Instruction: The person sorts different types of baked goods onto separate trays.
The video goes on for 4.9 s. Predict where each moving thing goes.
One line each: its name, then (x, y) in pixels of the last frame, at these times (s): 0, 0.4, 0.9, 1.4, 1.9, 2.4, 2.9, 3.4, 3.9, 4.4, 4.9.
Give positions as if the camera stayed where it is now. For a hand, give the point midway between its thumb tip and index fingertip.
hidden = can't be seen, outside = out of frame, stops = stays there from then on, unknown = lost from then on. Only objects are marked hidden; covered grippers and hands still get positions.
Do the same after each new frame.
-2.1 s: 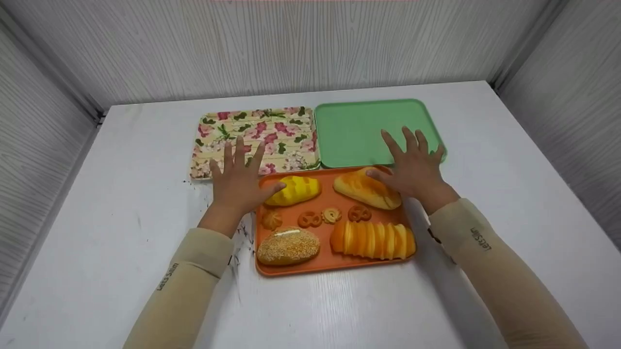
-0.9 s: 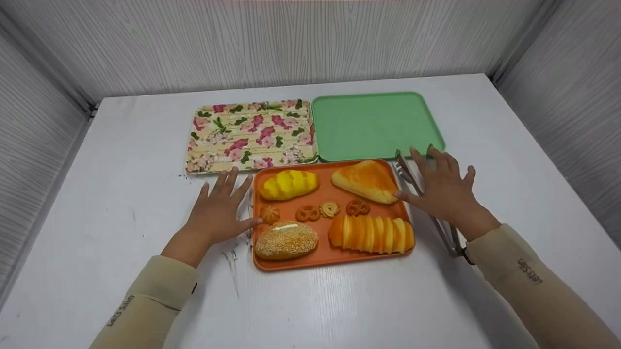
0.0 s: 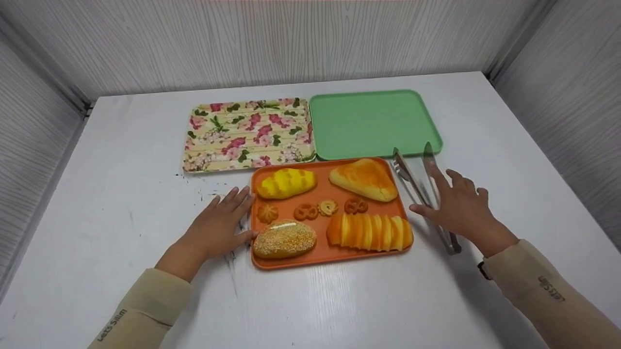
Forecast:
metal tongs: (429, 197) (429, 197) (427, 195) (431, 190) (431, 182) (423, 176) (417, 183) (412, 190) (412, 191) (412, 188) (422, 168)
triangular bread: (365, 179) (365, 179) (365, 179) (365, 179) (365, 179) (365, 179) (365, 179) (365, 179) (365, 179) (366, 179) (376, 158)
right hand: (415, 179) (420, 185) (421, 184) (429, 178) (430, 173) (421, 170) (411, 180) (402, 186) (401, 188) (406, 187) (416, 170)

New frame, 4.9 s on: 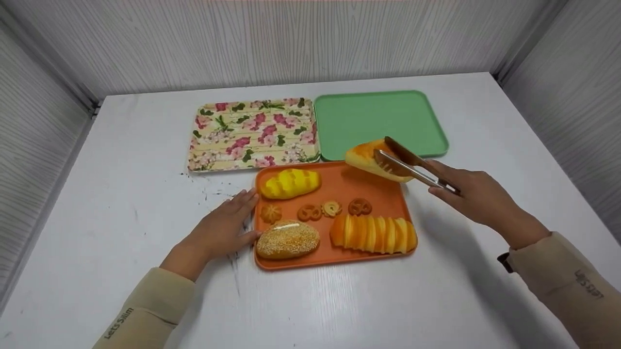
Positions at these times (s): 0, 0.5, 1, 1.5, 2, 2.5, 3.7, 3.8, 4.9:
metal tongs: (427, 171) (433, 142) (436, 124) (437, 120) (436, 117) (436, 116) (443, 118) (440, 121) (419, 197)
triangular bread: (380, 160) (393, 133) (401, 114) (408, 110) stops
right hand: (422, 172) (429, 145) (432, 125) (433, 116) (432, 113) (432, 111) (442, 113) (439, 118) (417, 197)

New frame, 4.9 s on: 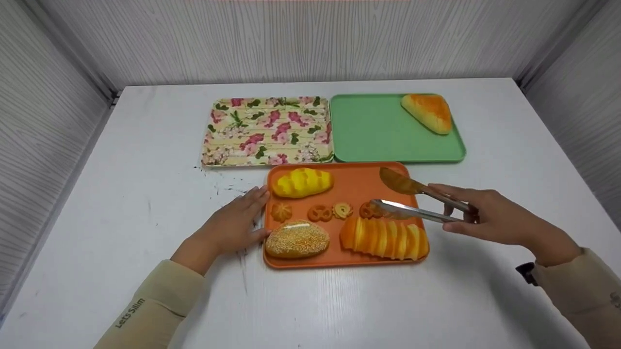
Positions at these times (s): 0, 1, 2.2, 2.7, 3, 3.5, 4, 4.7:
metal tongs: (434, 205) (428, 236) (432, 230) (434, 190) (428, 164) (420, 133) (415, 117) (412, 113)
long striped bread loaf: (384, 238) (384, 238) (387, 228) (390, 186) (387, 160) (387, 131) (388, 114) (392, 112)
right hand: (432, 204) (426, 234) (435, 228) (437, 192) (431, 167) (422, 136) (416, 118) (411, 113)

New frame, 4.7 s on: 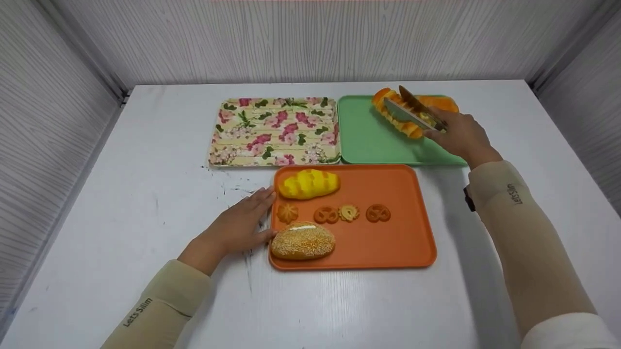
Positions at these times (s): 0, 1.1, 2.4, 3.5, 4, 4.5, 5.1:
metal tongs: (421, 115) (424, 116) (410, 127) (364, 177) (359, 181) (361, 180) (393, 157)
yellow croissant: (309, 184) (309, 184) (309, 184) (309, 184) (309, 184) (311, 180) (344, 151)
right hand: (420, 115) (423, 116) (411, 126) (360, 173) (352, 178) (357, 178) (395, 159)

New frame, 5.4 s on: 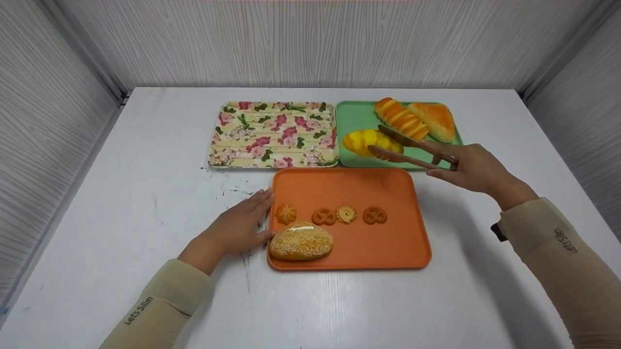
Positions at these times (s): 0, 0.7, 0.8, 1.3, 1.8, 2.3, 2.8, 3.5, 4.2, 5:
metal tongs: (419, 154) (438, 156) (439, 157) (446, 157) (448, 157) (450, 155) (429, 162) (387, 199) (363, 228) (355, 234)
yellow croissant: (373, 143) (397, 147) (398, 147) (404, 149) (406, 149) (402, 152) stops
right hand: (418, 154) (436, 157) (437, 158) (444, 159) (447, 159) (449, 156) (428, 164) (387, 197) (363, 224) (354, 232)

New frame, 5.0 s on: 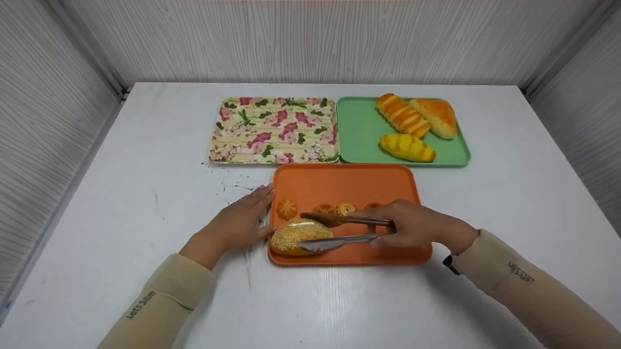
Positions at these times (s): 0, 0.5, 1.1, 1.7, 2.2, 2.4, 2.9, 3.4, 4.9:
metal tongs: (356, 230) (362, 216) (377, 158) (387, 128) (392, 124) (392, 125) (388, 127) (391, 126) (412, 173)
oval sesame bun: (302, 238) (305, 219) (327, 148) (353, 117) (364, 114) (364, 116) stops
right hand: (355, 227) (363, 212) (378, 160) (388, 129) (392, 124) (390, 126) (386, 128) (389, 125) (411, 173)

